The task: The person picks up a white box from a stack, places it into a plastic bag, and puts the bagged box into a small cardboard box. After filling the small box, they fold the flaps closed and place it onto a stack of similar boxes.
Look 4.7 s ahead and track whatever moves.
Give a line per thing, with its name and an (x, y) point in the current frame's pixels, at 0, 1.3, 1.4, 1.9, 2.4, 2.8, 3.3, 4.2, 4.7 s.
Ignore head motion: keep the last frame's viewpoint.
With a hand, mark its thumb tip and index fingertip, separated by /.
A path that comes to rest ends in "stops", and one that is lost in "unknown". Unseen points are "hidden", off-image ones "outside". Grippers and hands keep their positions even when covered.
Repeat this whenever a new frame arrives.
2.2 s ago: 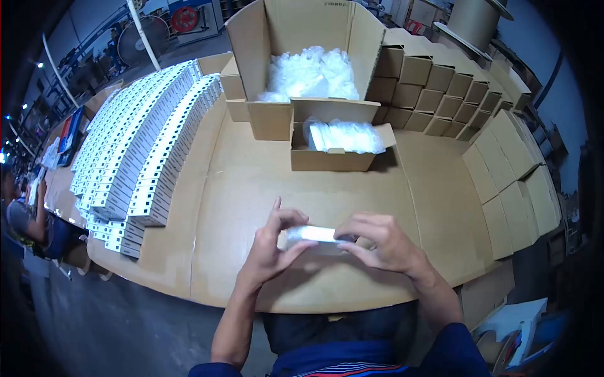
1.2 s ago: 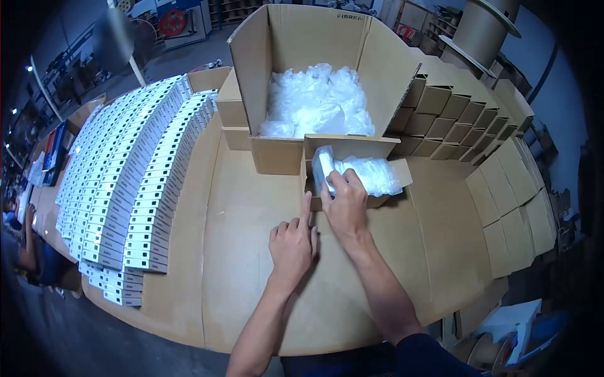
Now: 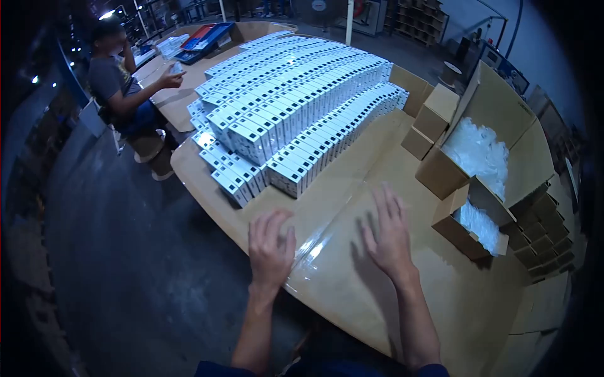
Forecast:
white box with a logo: (229, 188) (286, 192) (323, 209) (488, 218) (510, 163) (503, 174) (465, 284) (447, 309) (438, 315)
clear plastic bag: hidden hidden hidden hidden (501, 149) (507, 195) (468, 286) (448, 326) (442, 323)
left hand: (290, 231)/(287, 214) (273, 221)/(277, 212) (320, 237)/(328, 232) (490, 177)/(481, 172) (498, 154)/(497, 147) (502, 188)/(511, 184) (455, 264)/(459, 248) (430, 315)/(433, 304) (442, 310)/(439, 310)
right hand: (367, 228)/(377, 189) (320, 194)/(326, 159) (352, 233)/(350, 197) (495, 228)/(494, 219) (504, 165)/(511, 153) (518, 200)/(510, 176) (470, 306)/(468, 308) (469, 324)/(461, 327) (449, 337)/(449, 322)

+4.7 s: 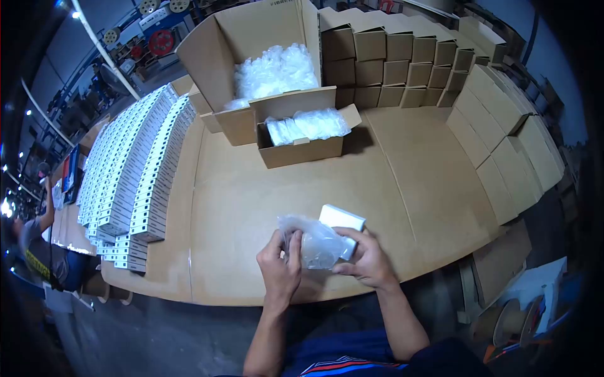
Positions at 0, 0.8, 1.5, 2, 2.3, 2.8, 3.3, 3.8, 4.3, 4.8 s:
white box with a logo: (341, 229) (345, 236) (339, 251) (344, 241) (353, 231) (353, 229) (359, 226) (358, 246) (327, 230) (323, 229)
clear plastic bag: (313, 242) (326, 258) (315, 259) (314, 259) (314, 243) (323, 247) (319, 255) (310, 261) (323, 263) (327, 270)
left hand: (295, 233)/(296, 234) (313, 243)/(307, 239) (301, 231)/(307, 202) (294, 228)/(299, 203) (254, 221)/(244, 198) (298, 252)/(290, 232) (323, 260)/(306, 240) (323, 264)/(310, 247) (329, 267)/(313, 244) (333, 273)/(318, 243)
right hand: (337, 249)/(330, 233) (336, 248)/(336, 250) (336, 262)/(339, 261) (336, 256)/(337, 252) (345, 246)/(340, 247) (342, 243)/(342, 243) (360, 247)/(354, 239) (370, 262)/(359, 259) (346, 245)/(329, 241) (338, 222)/(324, 204)

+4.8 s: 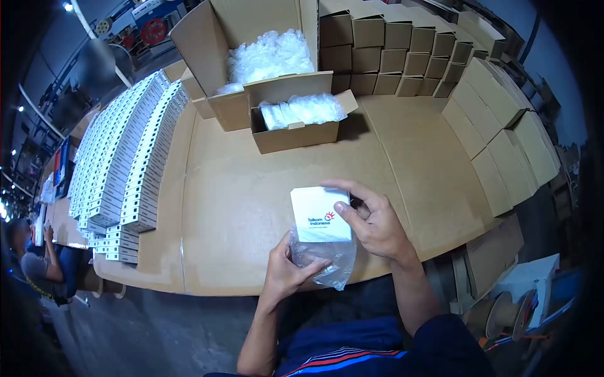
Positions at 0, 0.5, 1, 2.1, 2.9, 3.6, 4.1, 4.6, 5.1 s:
white box with a logo: (321, 214) (321, 212) (313, 230) (319, 231) (313, 239) (313, 234) (289, 170) (249, 103) (253, 119)
clear plastic bag: (324, 257) (316, 256) (318, 260) (317, 230) (310, 236) (308, 235) (284, 169) (248, 101) (253, 116)
left hand: (330, 260)/(314, 229) (324, 257)/(308, 230) (284, 237)/(303, 233) (305, 236)/(287, 201) (279, 227)/(288, 237) (303, 242)/(305, 228) (260, 186)/(258, 170) (249, 143)/(241, 124) (245, 152)/(243, 130)
right hand: (336, 207)/(322, 187) (337, 204)/(344, 191) (334, 214)/(332, 200) (324, 237)/(328, 213) (322, 248)/(320, 229) (325, 240)/(322, 220) (304, 172)/(309, 158) (252, 106)/(256, 97) (249, 136)/(256, 121)

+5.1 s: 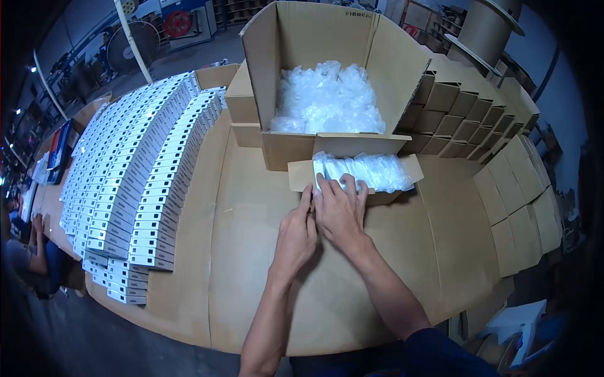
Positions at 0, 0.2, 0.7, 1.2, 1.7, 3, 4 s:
white box with a logo: (126, 297) (126, 297) (126, 297) (126, 297) (126, 307) (350, 78) (348, 68)
left hand: (310, 214)/(308, 186) (308, 226)/(299, 193) (175, 316)/(155, 303) (139, 309)/(111, 304) (137, 310)/(112, 308) (298, 117)/(294, 111) (310, 78)/(304, 71)
right hand: (314, 194)/(322, 176) (311, 203)/(322, 177) (298, 206)/(306, 164) (170, 293)/(145, 271) (155, 304)/(124, 289) (347, 99)/(337, 90) (339, 72)/(335, 76)

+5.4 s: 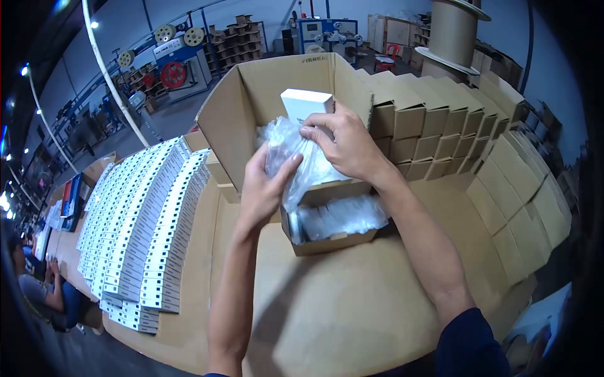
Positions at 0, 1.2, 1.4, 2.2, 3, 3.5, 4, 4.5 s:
white box with a logo: (308, 110) (379, 336) (385, 333) (388, 334) (384, 328) (394, 321) stops
clear plastic bag: (294, 160) (346, 334) (350, 340) (363, 351) (365, 348) (371, 340) (368, 346) (371, 348)
left hand: (301, 155)/(297, 144) (320, 337)/(321, 346) (323, 344)/(324, 352) (363, 343)/(361, 335) (367, 337)/(365, 332) (364, 337)/(360, 331) (360, 336)/(353, 328) (365, 346)/(361, 341)
right hand: (305, 134)/(303, 129) (363, 349)/(364, 349) (372, 345)/(372, 345) (374, 354)/(377, 350) (376, 353)/(376, 348) (386, 344)/(388, 340) (388, 344)/(387, 335) (380, 345)/(380, 341)

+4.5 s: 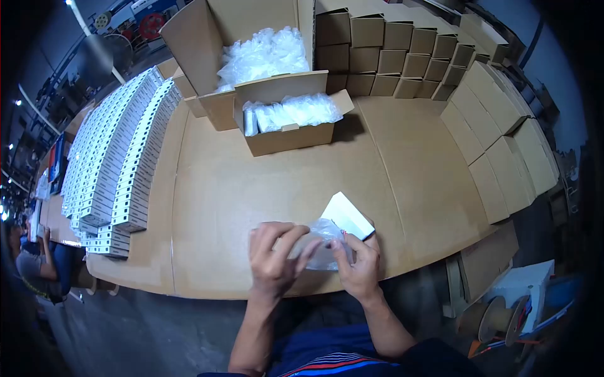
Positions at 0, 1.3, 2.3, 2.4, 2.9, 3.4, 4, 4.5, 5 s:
white box with a logo: (345, 220) (347, 227) (349, 222) (370, 214) (354, 228) (326, 229) (301, 230) (297, 229) (302, 239)
clear plastic bag: (319, 245) (319, 244) (309, 242) (309, 249) (307, 261) (311, 259) (306, 260) (299, 251) (301, 237)
left hand: (311, 239)/(302, 227) (307, 230)/(309, 204) (314, 254)/(304, 239) (312, 256)/(302, 242) (313, 263)/(300, 247) (315, 262)/(295, 238) (297, 255)/(294, 238) (267, 244)/(282, 234) (266, 243)/(274, 218)
right hand: (332, 245)/(333, 242) (343, 245)/(344, 243) (342, 245)/(341, 239) (368, 232)/(365, 225) (360, 248)/(357, 247) (353, 247)/(339, 247) (331, 234)/(306, 219) (326, 234)/(324, 229) (332, 232)/(327, 215)

